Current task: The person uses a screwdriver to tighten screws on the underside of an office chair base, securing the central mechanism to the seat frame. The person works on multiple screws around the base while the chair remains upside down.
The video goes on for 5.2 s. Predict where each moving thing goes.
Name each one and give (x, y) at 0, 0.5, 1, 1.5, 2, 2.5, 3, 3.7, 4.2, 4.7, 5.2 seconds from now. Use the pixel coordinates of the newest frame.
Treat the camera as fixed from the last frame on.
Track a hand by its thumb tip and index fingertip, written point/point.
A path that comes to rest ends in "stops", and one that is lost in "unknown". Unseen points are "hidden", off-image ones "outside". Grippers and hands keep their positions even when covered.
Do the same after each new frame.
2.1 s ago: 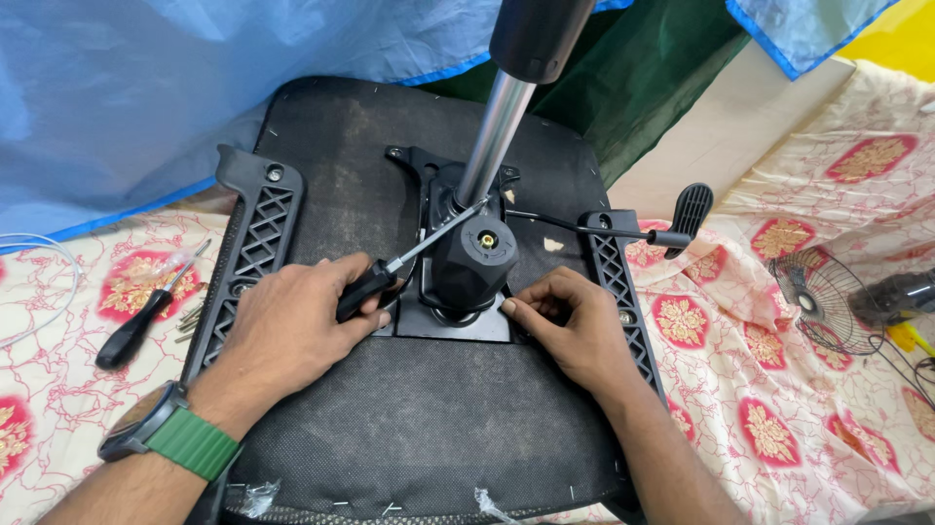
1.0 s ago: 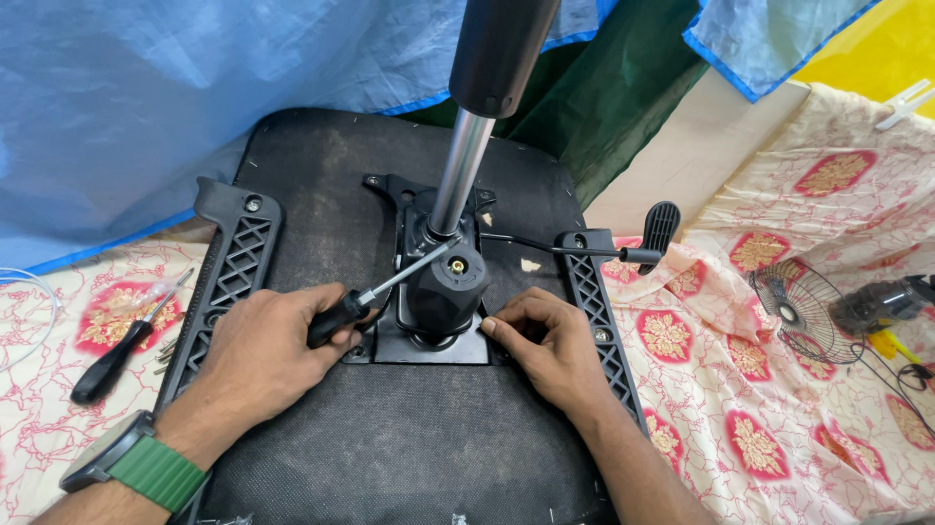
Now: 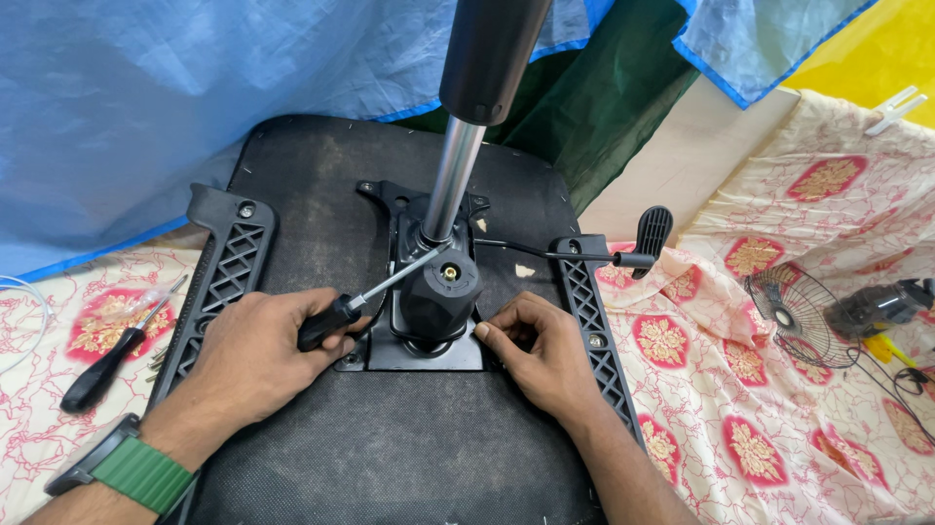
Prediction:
left hand: (355, 342)/(343, 345) (357, 341)/(318, 344) (355, 341)/(343, 336) (353, 345)/(340, 334) (353, 342)/(330, 339) (349, 342)/(332, 343) (351, 344)/(334, 342) (361, 347)/(325, 350) (349, 347)/(340, 341) (345, 346)/(354, 334) (364, 351)/(354, 340)
right hand: (481, 331)/(490, 336) (503, 313)/(498, 322) (484, 331)/(497, 335) (485, 330)/(501, 343) (492, 320)/(503, 336) (485, 335)/(492, 340) (487, 336)/(492, 338) (478, 330)/(477, 315) (480, 329)/(475, 313) (483, 331)/(478, 315) (503, 289)/(493, 295)

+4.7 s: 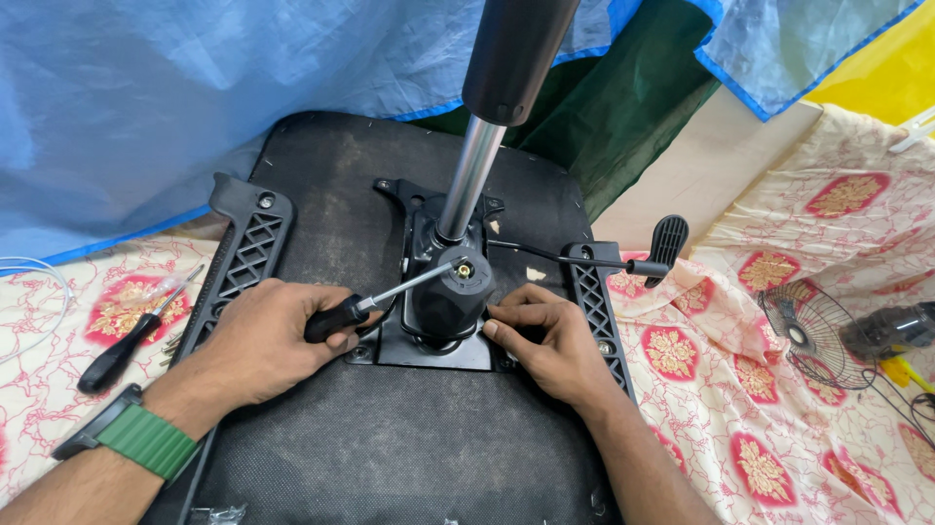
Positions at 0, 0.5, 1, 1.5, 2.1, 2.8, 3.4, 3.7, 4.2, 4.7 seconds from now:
large black-handled screwdriver: (370, 303) (371, 295) (324, 254) (309, 324) (297, 386) (334, 405) (333, 417) (334, 420) (351, 422) (346, 415)
left hand: (353, 336)/(362, 325) (371, 342)/(361, 331) (344, 303)/(304, 318) (300, 407)/(306, 356) (145, 360)/(156, 348) (178, 358)/(176, 349) (177, 357)/(171, 350) (179, 366)/(174, 355) (167, 359)/(175, 347) (175, 351)/(171, 354)
right hand: (488, 328)/(484, 313) (510, 287)/(500, 293) (447, 272)/(445, 274) (258, 325)/(275, 328) (286, 325)/(262, 365) (291, 381)/(328, 370) (291, 391)/(323, 378) (295, 398)/(323, 386) (314, 403)/(337, 388) (310, 427)/(341, 370)

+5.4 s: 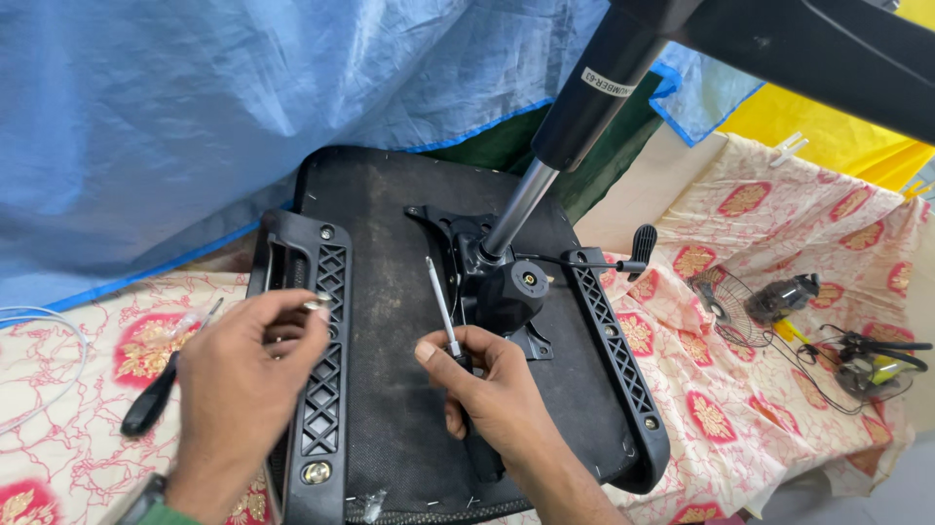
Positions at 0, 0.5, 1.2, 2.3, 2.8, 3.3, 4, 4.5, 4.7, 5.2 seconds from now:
large black-handled screwdriver: (460, 360) (475, 344) (533, 347) (594, 366) (595, 360) (577, 348) (567, 348) (562, 349) (565, 351) (567, 344)
silver screw: (314, 305) (427, 353) (443, 344) (440, 332) (440, 340) (438, 339) (435, 349) stops
silver screw: hidden (421, 367) (487, 339) (557, 355) (559, 347) (544, 347) stops
left hand: (317, 321)/(307, 301) (443, 363)/(431, 340) (450, 356)/(441, 341) (439, 339)/(442, 325) (441, 346)/(445, 331) (437, 347)/(438, 332) (445, 369)/(435, 323) (448, 368)/(439, 326) stops
right hand: (422, 349)/(424, 357) (436, 339)/(436, 344) (501, 342)/(500, 337) (571, 361)/(565, 354) (572, 353)/(568, 345) (553, 347)/(549, 344) (541, 349)/(536, 349) (539, 350)/(533, 350) (539, 355)/(536, 351) (543, 342)/(543, 347)

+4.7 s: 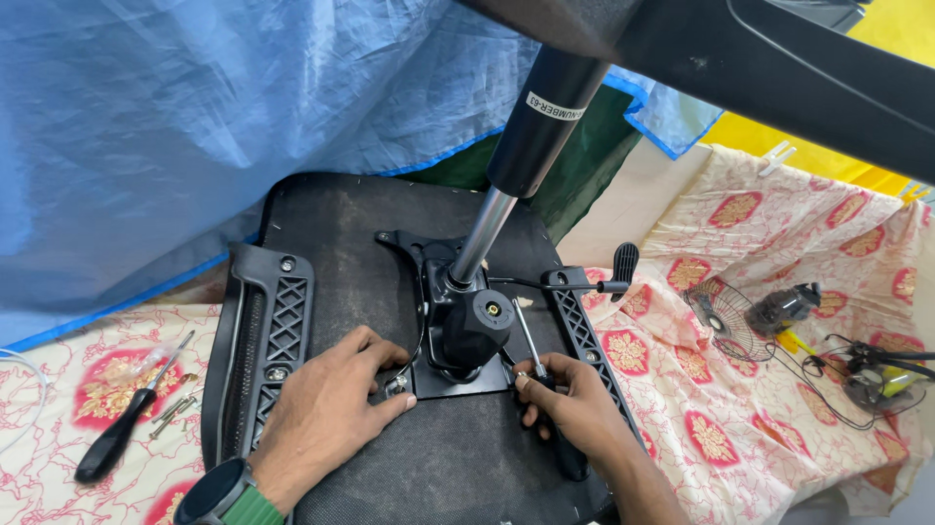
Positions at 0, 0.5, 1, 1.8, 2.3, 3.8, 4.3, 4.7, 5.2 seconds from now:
large black-handled screwdriver: (544, 378) (546, 370) (549, 371) (546, 370) (548, 370) (567, 377) (582, 359) (525, 361) (507, 365)
right hand: (516, 382)/(514, 378) (520, 369)/(522, 373) (518, 378)/(527, 369) (505, 392)/(519, 360) (507, 395)/(520, 372) (527, 373)/(532, 362) (565, 379)/(570, 327) (542, 371)/(522, 347) (547, 376)/(552, 330)

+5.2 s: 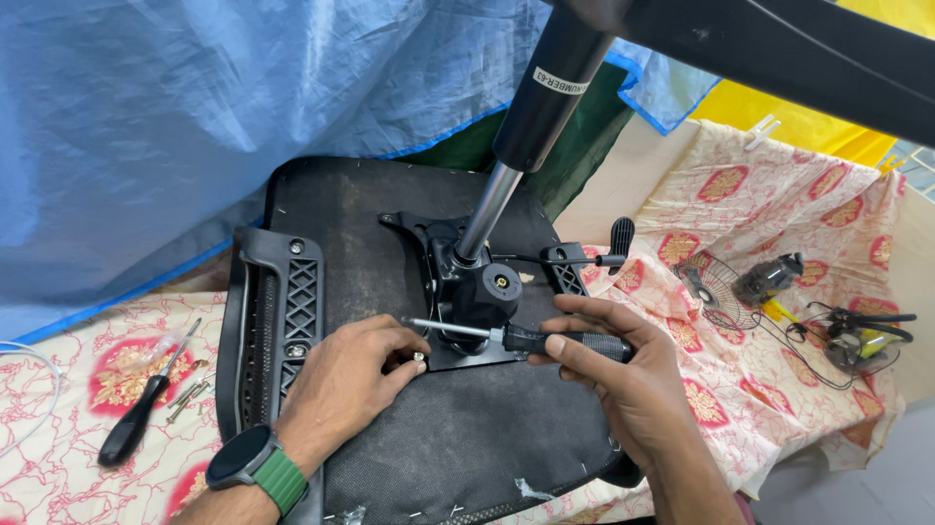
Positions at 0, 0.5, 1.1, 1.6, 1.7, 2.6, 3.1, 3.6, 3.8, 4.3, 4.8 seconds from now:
large black-handled screwdriver: (519, 338) (538, 300) (530, 267) (501, 292) (497, 295) (465, 289) (457, 281) (445, 276) (429, 270) stops
right hand: (559, 346)/(560, 304) (607, 260)/(595, 266) (609, 234)/(602, 224) (537, 250)/(548, 215) (526, 252)/(538, 218) (462, 267)/(479, 205) (470, 274)/(455, 196) (422, 268)/(428, 222) (408, 256)/(418, 190) (403, 267)/(396, 190) (421, 258)/(415, 180)

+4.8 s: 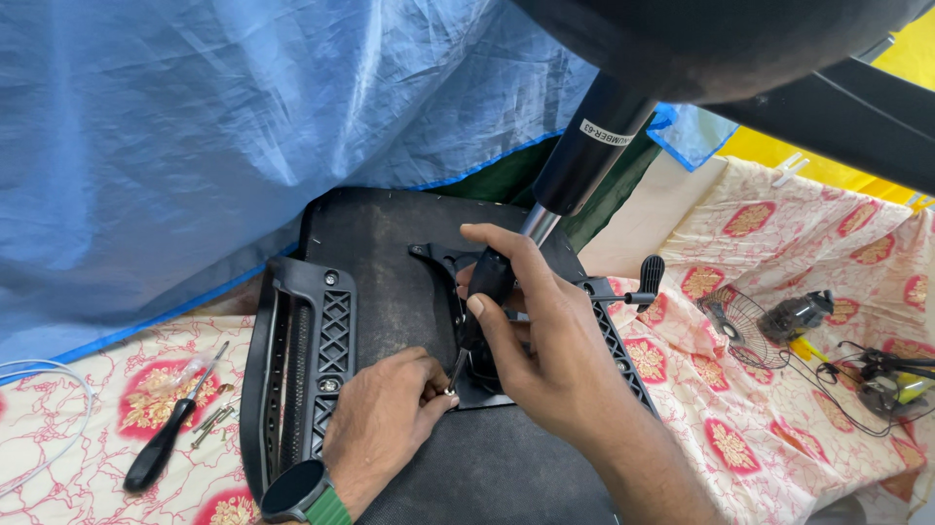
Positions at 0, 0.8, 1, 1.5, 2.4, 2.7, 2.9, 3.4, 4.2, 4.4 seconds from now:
large black-handled screwdriver: (478, 309) (482, 313) (478, 315) (496, 330) (484, 327) stops
left hand: (452, 405)/(440, 394) (449, 400)/(439, 392) (450, 399)/(439, 392) (453, 405)/(440, 392) (454, 399)/(442, 386) (456, 398)/(449, 383) (463, 405)/(445, 384) (458, 402)/(447, 388) (459, 402)/(452, 385) (464, 404)/(451, 379)
right hand: (470, 300)/(468, 225) (460, 308)/(486, 249) (474, 304)/(482, 239) (479, 305)/(503, 262) (489, 314)/(486, 242) (484, 298)/(485, 235) (484, 302)/(480, 242) (479, 306)/(468, 244) (469, 299)/(474, 250) (498, 322)/(479, 265)

